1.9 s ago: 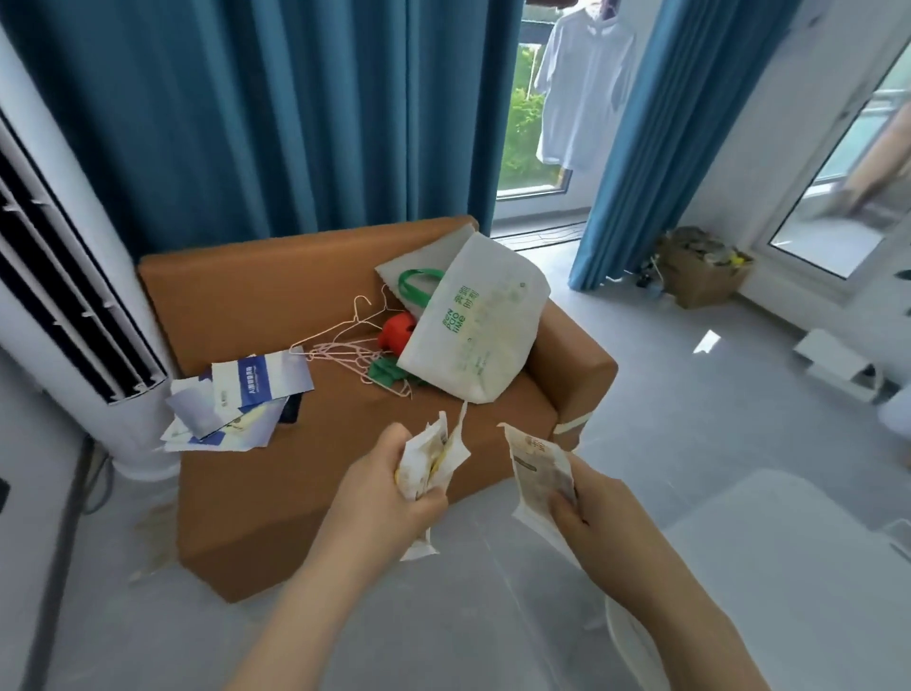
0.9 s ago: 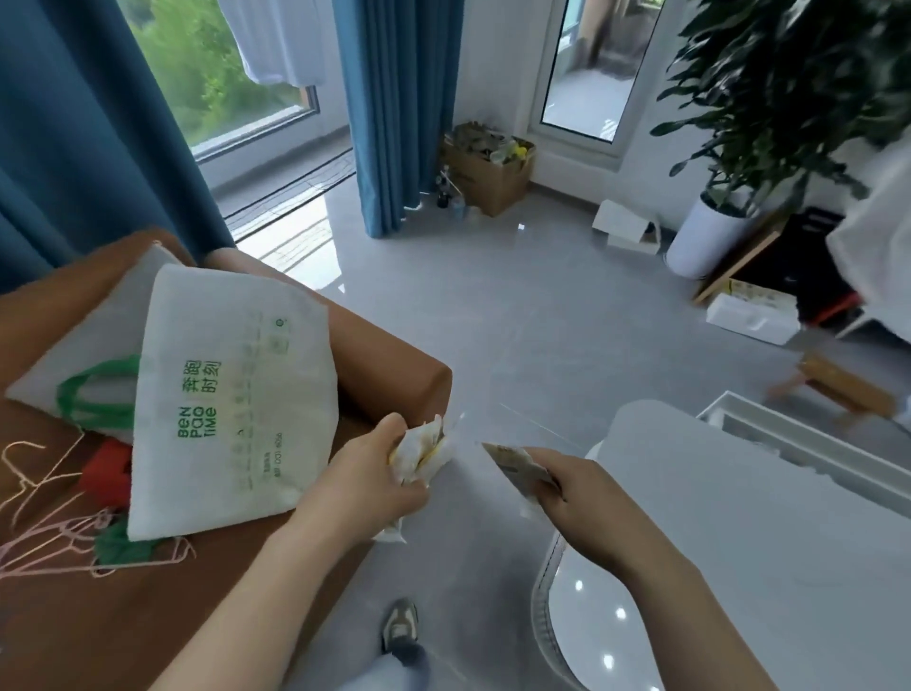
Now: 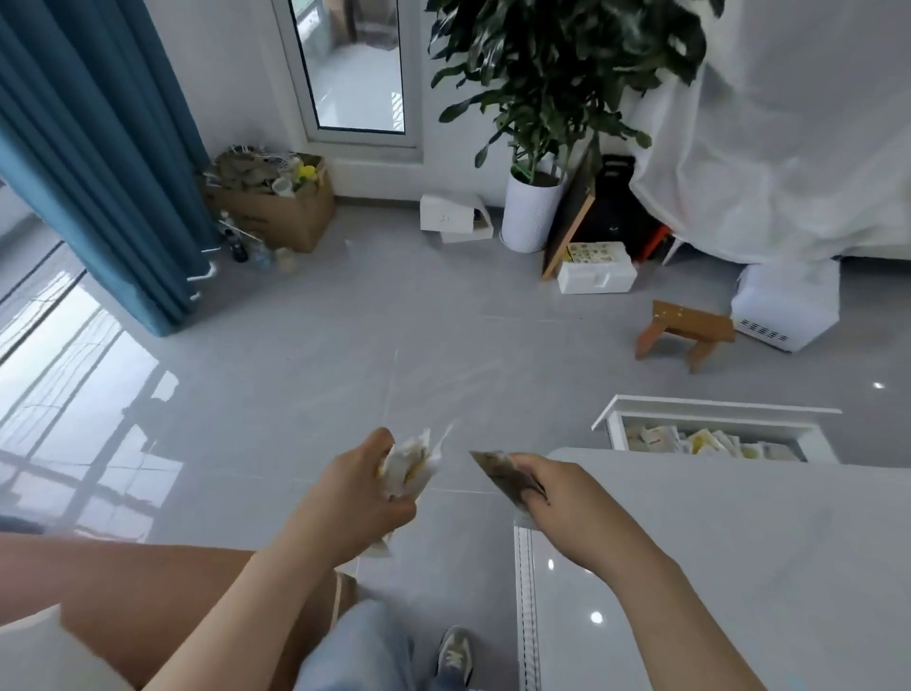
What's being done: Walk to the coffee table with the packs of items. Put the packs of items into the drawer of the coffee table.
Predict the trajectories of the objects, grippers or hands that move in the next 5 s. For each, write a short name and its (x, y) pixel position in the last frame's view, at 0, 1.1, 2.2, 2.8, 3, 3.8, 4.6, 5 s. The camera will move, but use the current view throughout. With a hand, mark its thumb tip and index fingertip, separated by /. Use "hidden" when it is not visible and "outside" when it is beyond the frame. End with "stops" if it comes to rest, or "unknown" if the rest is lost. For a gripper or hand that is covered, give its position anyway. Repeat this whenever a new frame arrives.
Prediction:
crumpled bunch of white and yellow packets: (408, 466) (592, 166) (770, 144) (886, 204) (905, 226) (838, 371) (787, 420) (798, 418)
flat stack of white packets with beige print: (507, 479) (604, 278) (723, 269) (790, 326) (793, 329) (731, 410) (707, 440) (720, 437)
left hand: (416, 484)/(383, 470) (564, 245)/(560, 230) (712, 225)/(723, 220) (802, 273)/(817, 273) (811, 288)/(833, 289) (782, 400)/(795, 408) (753, 440)/(768, 452) (751, 430)/(759, 438)
right hand: (529, 484)/(490, 461) (616, 281)/(608, 270) (721, 271)/(718, 267) (790, 324)/(793, 328) (794, 327)/(788, 331) (720, 404)/(733, 413) (699, 439)/(718, 452) (711, 428)/(724, 444)

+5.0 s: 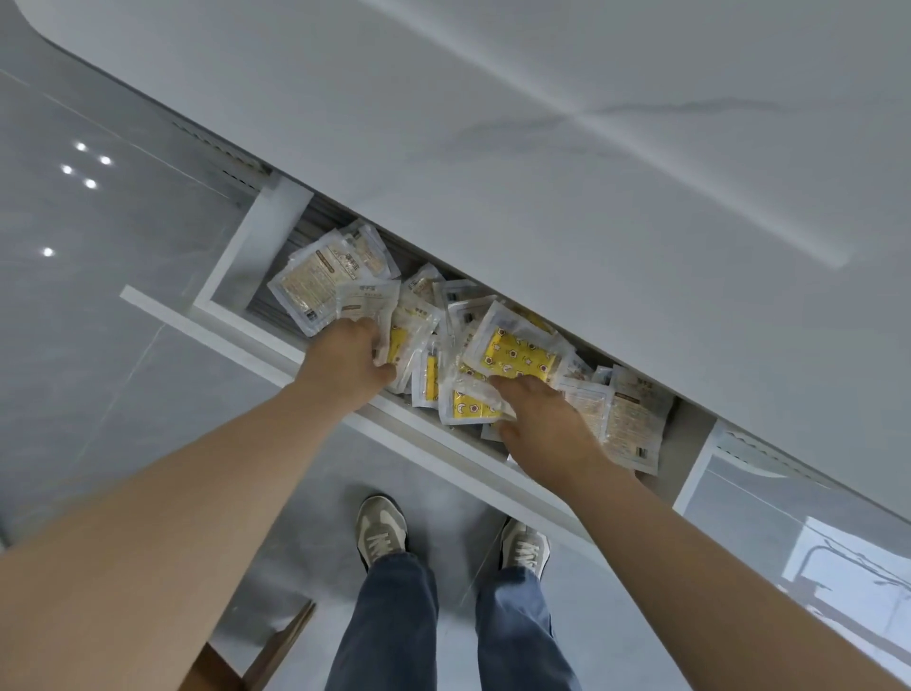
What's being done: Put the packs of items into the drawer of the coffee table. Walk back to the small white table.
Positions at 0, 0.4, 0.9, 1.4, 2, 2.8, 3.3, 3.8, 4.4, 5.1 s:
crumpled bunch of white and yellow packets: (380, 318) (343, 389) (343, 389) (343, 389) hidden hidden hidden hidden hidden hidden
left hand: (392, 365)/(376, 342) (422, 403)/(404, 355) unknown
right hand: (504, 417)/(492, 369) (553, 444)/(536, 396) unknown

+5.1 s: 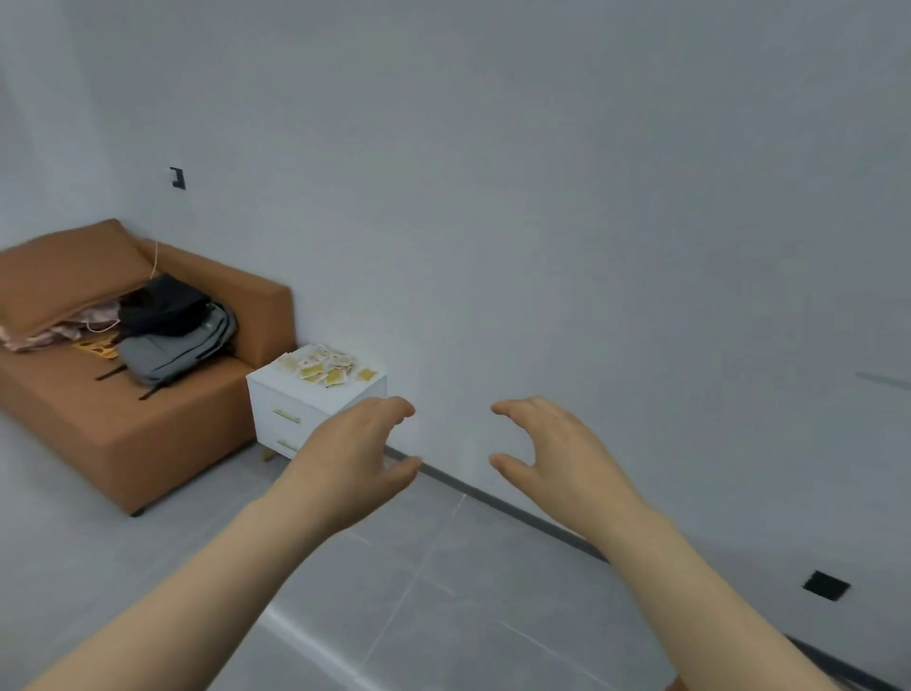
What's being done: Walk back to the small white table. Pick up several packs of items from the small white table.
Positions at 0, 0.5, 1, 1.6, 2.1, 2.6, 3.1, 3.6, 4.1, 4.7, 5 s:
left hand: (426, 447)/(421, 396) (334, 350)/(332, 326) (323, 305)/(319, 292) (274, 289)/(274, 281) (284, 290)/(286, 286) (302, 318)/(301, 318) (309, 356)/(305, 351) (322, 377)/(315, 362) (314, 377)/(314, 366) (307, 364)/(311, 364) (308, 366)/(312, 362)
right hand: (491, 446)/(490, 393) (382, 344)/(383, 321) (364, 302)/(365, 288) (312, 295)/(315, 287) (323, 298)/(327, 294) (336, 322)/(340, 322) (338, 354)/(345, 356) (332, 374)/(347, 371) (328, 374)/(343, 374) (334, 370)/(338, 367) (330, 369)/(332, 367)

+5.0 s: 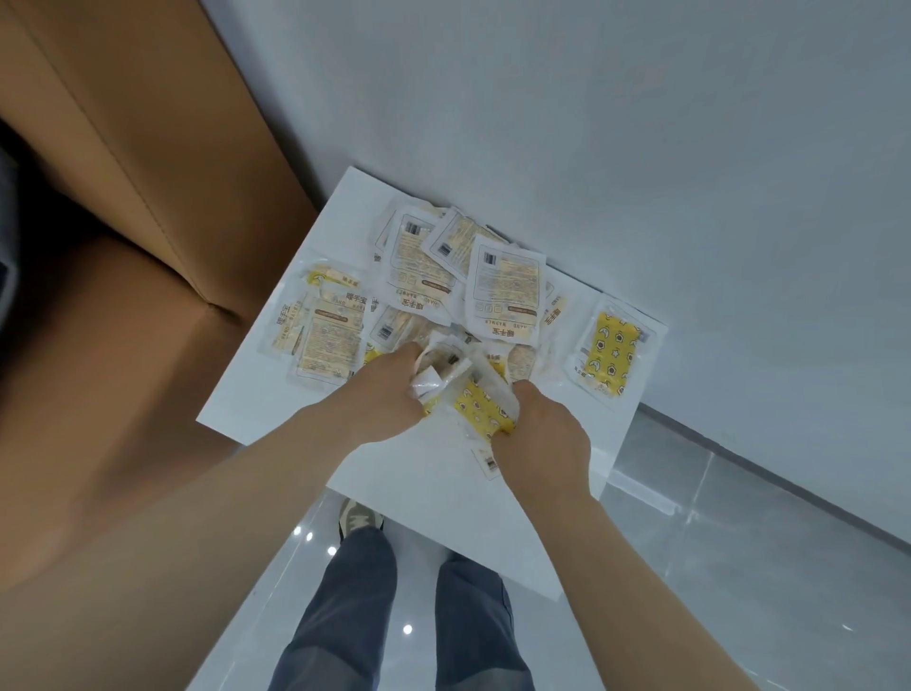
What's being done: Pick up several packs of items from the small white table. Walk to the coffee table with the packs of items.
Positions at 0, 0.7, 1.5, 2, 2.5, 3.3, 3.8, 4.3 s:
folded bunch of white and yellow packets: (437, 373) (375, 411) hidden hidden hidden hidden hidden hidden
stack of clear packets with yellow patches: (483, 405) (569, 446) hidden hidden hidden hidden hidden hidden
left hand: (417, 400)/(424, 375) (356, 445)/(359, 372) unknown
right hand: (514, 426)/(508, 392) (606, 497)/(597, 452) unknown

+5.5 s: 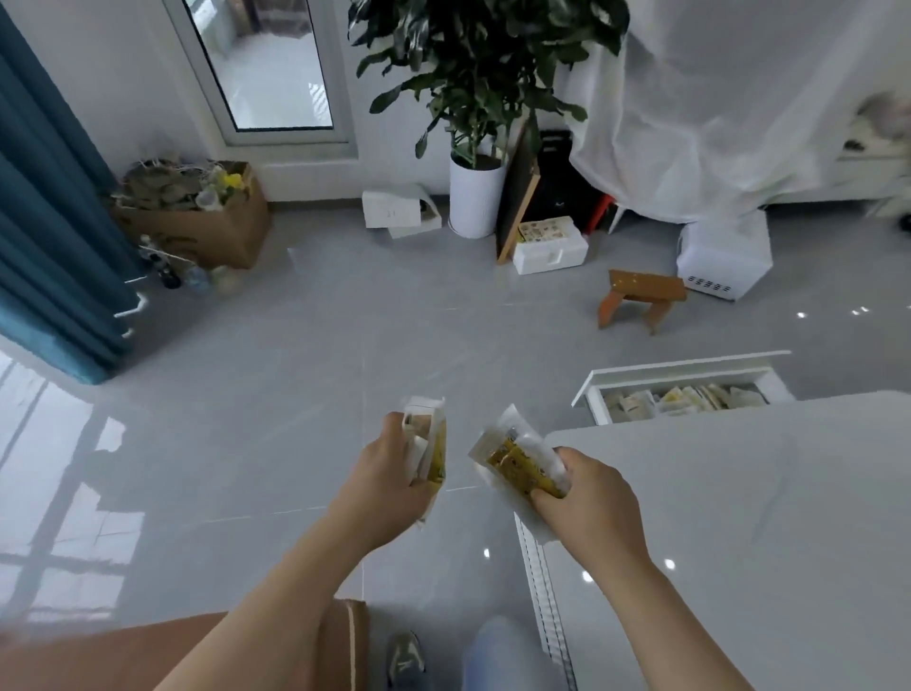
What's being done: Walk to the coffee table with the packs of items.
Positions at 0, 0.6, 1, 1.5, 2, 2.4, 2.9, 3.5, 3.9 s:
folded bunch of white and yellow packets: (426, 447) (554, 293) (579, 243) (628, 217) (705, 216) (747, 206) (775, 249) (788, 310) (770, 351)
stack of clear packets with yellow patches: (520, 469) (609, 342) (616, 299) (646, 263) (713, 264) (735, 245) (752, 279) (744, 333) (721, 365)
left hand: (424, 469)/(412, 437) (547, 304)/(548, 284) (573, 249)/(579, 231) (618, 218)/(634, 209) (691, 216)/(712, 213) (734, 202)/(757, 206) (768, 242)/(797, 253) (782, 304)/(798, 314) (763, 343)/(779, 356)
right hand: (545, 490)/(552, 495) (621, 353)/(628, 352) (628, 312)/(628, 310) (650, 271)/(647, 270) (712, 272)/(712, 272) (739, 247)/(727, 250) (746, 280)/(741, 280) (744, 331)/(738, 337) (717, 364)/(716, 368)

